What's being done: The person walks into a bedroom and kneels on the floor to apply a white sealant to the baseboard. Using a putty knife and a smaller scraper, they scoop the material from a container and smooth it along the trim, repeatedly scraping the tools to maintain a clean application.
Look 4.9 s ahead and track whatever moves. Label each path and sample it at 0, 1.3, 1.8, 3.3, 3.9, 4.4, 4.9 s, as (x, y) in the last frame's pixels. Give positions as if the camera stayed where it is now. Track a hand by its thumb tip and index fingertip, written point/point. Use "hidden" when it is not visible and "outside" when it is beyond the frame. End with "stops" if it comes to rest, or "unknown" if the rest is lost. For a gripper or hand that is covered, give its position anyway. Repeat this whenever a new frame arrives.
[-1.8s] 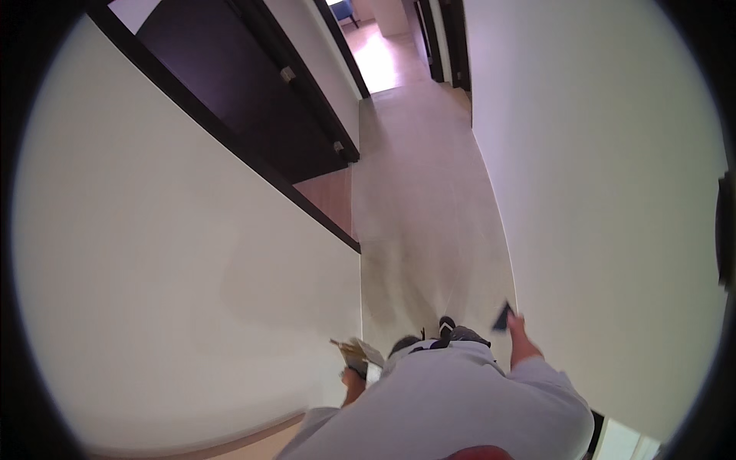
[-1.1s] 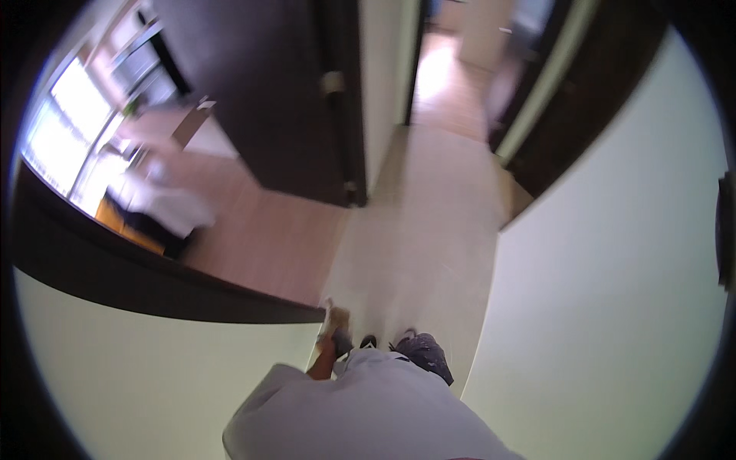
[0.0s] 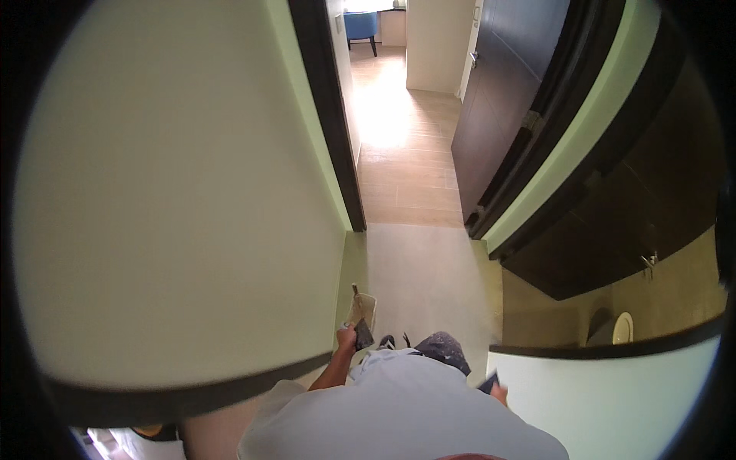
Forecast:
blue putty scraper: (489, 383) (369, 38) (342, 34) hidden (446, 77) (458, 72) (443, 78)
gray metal scraper: (363, 335) (378, 143) (380, 115) (381, 56) (411, 47) (430, 48) (452, 67)
plastic sealant container: (362, 310) (378, 127) (370, 108) (398, 59) (425, 54) (442, 59) (463, 79)
wooden stirring stick: (357, 296) (378, 120) hidden (400, 56) (431, 55) (444, 58) (463, 75)
dark door with silver lever handle: (504, 103) (504, 103) hidden (506, 128) (523, 115) (497, 129) (497, 129)
left hand: (354, 323)/(354, 328) (371, 129)/(368, 142) (368, 106)/(368, 117) (386, 52)/(385, 57) (417, 46)/(415, 50) (433, 50)/(433, 48) (453, 68)/(455, 67)
right hand: (493, 379)/(496, 381) (376, 28)/(367, 29) (344, 31)/(343, 35) (471, 95)/(478, 99) (453, 77)/(456, 83) (458, 66)/(455, 71) (447, 72)/(438, 76)

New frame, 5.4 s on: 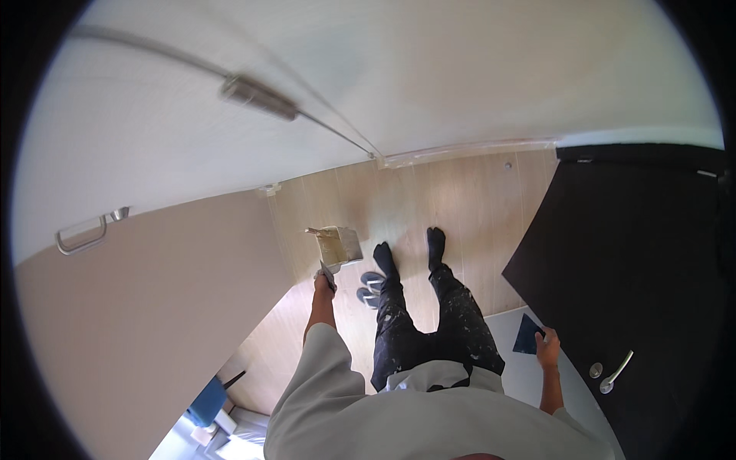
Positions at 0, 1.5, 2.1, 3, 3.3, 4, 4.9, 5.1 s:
blue putty scraper: (527, 336) (406, 191) (394, 185) (398, 215) (389, 221) (399, 254) (322, 329) (325, 327)
gray metal scraper: (328, 276) (368, 231) (332, 196) (407, 226) (405, 229) (415, 229) (307, 326) (310, 323)
plastic sealant container: (338, 247) (331, 294) (331, 294) (331, 294) (331, 294) (331, 294) (336, 296) (330, 286)
wooden stirring stick: (319, 232) (315, 291) stops
left hand: (323, 265)/(327, 269) (366, 212)/(364, 224) (351, 192)/(333, 178) (394, 231)/(396, 220) (389, 234)/(390, 228) (383, 255)/(392, 247) (318, 341)/(318, 331) (322, 337)/(318, 329)
right hand: (538, 335)/(544, 329) (410, 187)/(411, 184) (397, 180)/(399, 174) (413, 228)/(406, 223) (409, 240)/(406, 238) (427, 232)/(420, 228) (311, 288)/(302, 281) (321, 274)/(310, 270)

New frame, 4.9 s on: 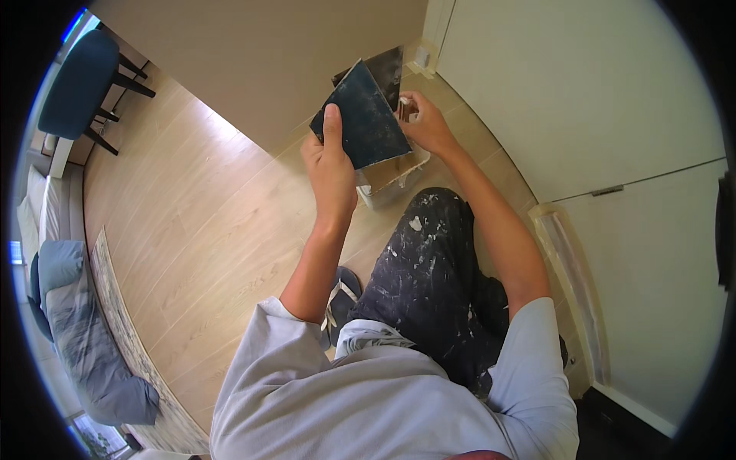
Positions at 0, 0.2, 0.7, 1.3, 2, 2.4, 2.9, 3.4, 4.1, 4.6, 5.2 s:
blue putty scraper: (366, 118) (363, 134) (363, 116) (342, 104) (393, 107) (434, 93) (394, 102) (399, 106) (405, 104) (404, 105) (418, 104)
gray metal scraper: (386, 69) (382, 86) (382, 81) (355, 65) (418, 64) (450, 56) (409, 72) (413, 79) (415, 76) (417, 76) (401, 70)
plastic sealant container: (391, 175) (396, 164) (434, 161) (452, 163) stops
wooden stirring stick: (405, 109) (405, 109) (405, 109) (405, 109) (405, 109) (478, 159) (459, 154) (458, 161) (477, 163) (470, 169) (506, 170)
left hand: (331, 111)/(349, 118) (339, 124)/(343, 125) (330, 105)/(346, 101) (314, 103)/(324, 95) (362, 91)/(379, 85) (410, 73)/(420, 82) (364, 92)/(378, 90) (367, 96)/(382, 96) (373, 91)/(387, 93) (376, 91)/(387, 92) (396, 84)/(404, 90)
right hand: (393, 123)/(399, 108) (411, 144)/(409, 127) (463, 165)/(468, 146) (503, 198)/(510, 168) (494, 203)/(503, 170) (485, 129)/(483, 136) (483, 129)/(481, 160) (474, 132)/(478, 157) (515, 132)/(506, 164) (506, 129)/(499, 157) (591, 156)/(572, 180)

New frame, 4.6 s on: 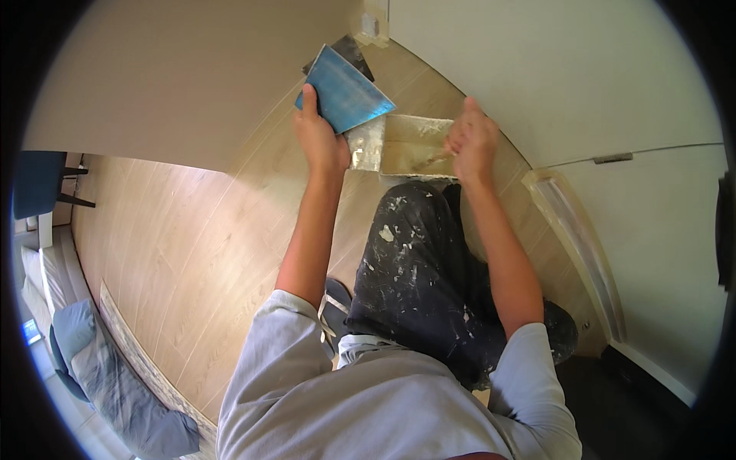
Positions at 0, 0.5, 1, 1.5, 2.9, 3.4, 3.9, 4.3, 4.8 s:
blue putty scraper: (344, 92) (359, 88) (398, 92) (425, 93) (406, 89) (397, 80) (387, 72) (394, 77) (421, 78)
gray metal scraper: (351, 53) (328, 52) (386, 46) (443, 58) (389, 58) (426, 57) (433, 60) (448, 71) (560, 170)
wooden stirring stick: (438, 156) (482, 156) (572, 178) (567, 172) (600, 279) (546, 214) (499, 175) stops
left hand: (303, 87)/(321, 82) (324, 72)/(338, 74) (377, 66)/(379, 75) (400, 59)/(413, 67) (379, 67)/(393, 72) (369, 58)/(386, 62) (365, 56)/(384, 57) (372, 57)/(389, 59) (381, 54)/(405, 53)
right hand: (478, 97)/(473, 134) (594, 124)/(571, 157) (719, 227)/(684, 246) (713, 261)/(671, 261) (648, 421)/(634, 368) (649, 228)/(614, 239) (517, 86)/(500, 89) (461, 75)/(455, 82) (593, 178)/(574, 162)

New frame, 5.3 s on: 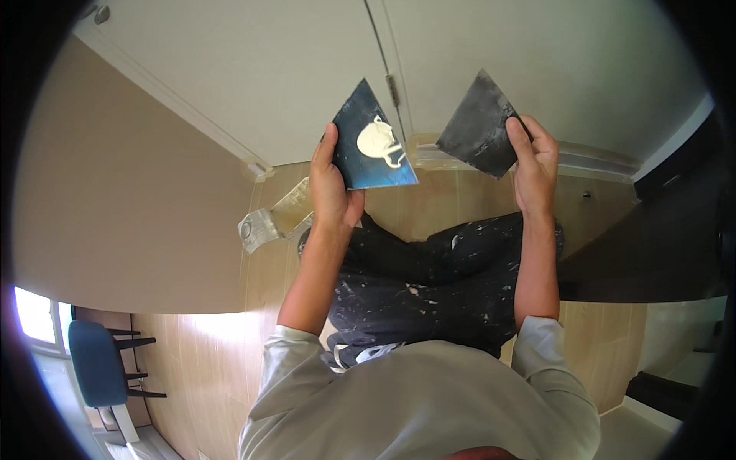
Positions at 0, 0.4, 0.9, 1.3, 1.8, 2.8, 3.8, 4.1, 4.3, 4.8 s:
blue putty scraper: (370, 143) (423, 151) (387, 167) (317, 218) (336, 215) (380, 176) (413, 219) (409, 221) (383, 210) (346, 232)
gray metal scraper: (481, 127) (465, 157) (481, 161) (540, 192) (566, 272) (419, 186) (470, 197) (463, 197) (489, 191) (539, 185)
dark door with silver lever handle: (650, 242) (650, 242) (650, 242) (684, 252) (664, 257) stops
left hand: (327, 127)/(349, 121) (388, 132)/(408, 130) (357, 146)/(377, 141) (296, 211)/(309, 202) (315, 204)/(328, 199) (372, 193)/(387, 203) (399, 196)/(417, 202) (394, 196)/(412, 201) (364, 189)/(382, 189) (322, 218)/(339, 214)
right hand: (507, 123)/(497, 125) (476, 187)/(480, 168) (497, 165)/(498, 151) (545, 217)/(548, 199) (577, 257)/(583, 261) (433, 182)/(430, 178) (486, 215)/(464, 200) (484, 221)/(456, 200) (503, 217)/(485, 185) (547, 191)/(544, 182)

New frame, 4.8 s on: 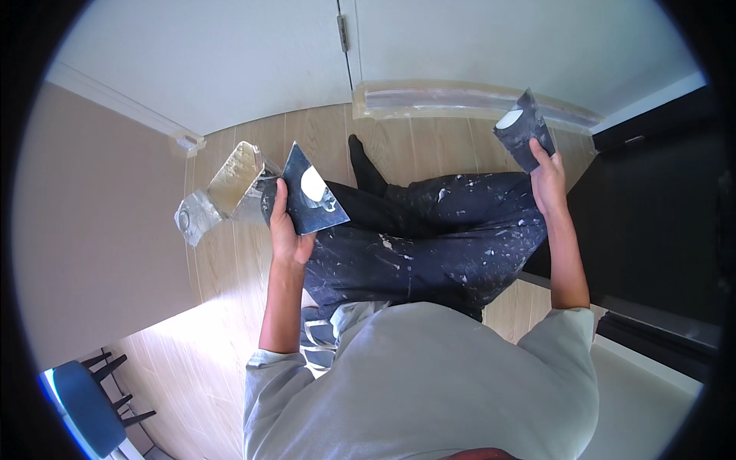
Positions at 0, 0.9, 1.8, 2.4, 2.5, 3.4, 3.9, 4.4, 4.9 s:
blue putty scraper: (311, 193) (355, 163) (309, 166) (326, 151) (316, 146) (345, 117) (311, 160) (288, 175) (291, 170)
gray metal scraper: (524, 132) (364, 121) (319, 136) (376, 118) (388, 114) (387, 105) (458, 130) (488, 125) (474, 118)
left hand: (279, 181)/(298, 172) (325, 150)/(347, 145) (290, 152)/(306, 149) (303, 136)/(324, 132) (288, 136)/(309, 131) (347, 135)/(346, 112) (295, 152)/(307, 148) (275, 163)/(290, 163) (278, 158)/(293, 158)
right hand: (535, 140)/(527, 128) (391, 123)/(377, 119) (373, 124)/(353, 130) (386, 120)/(374, 126) (404, 112)/(391, 114) (398, 102)/(384, 109) (456, 134)/(453, 130) (482, 130)/(485, 128) (465, 119)/(479, 115)

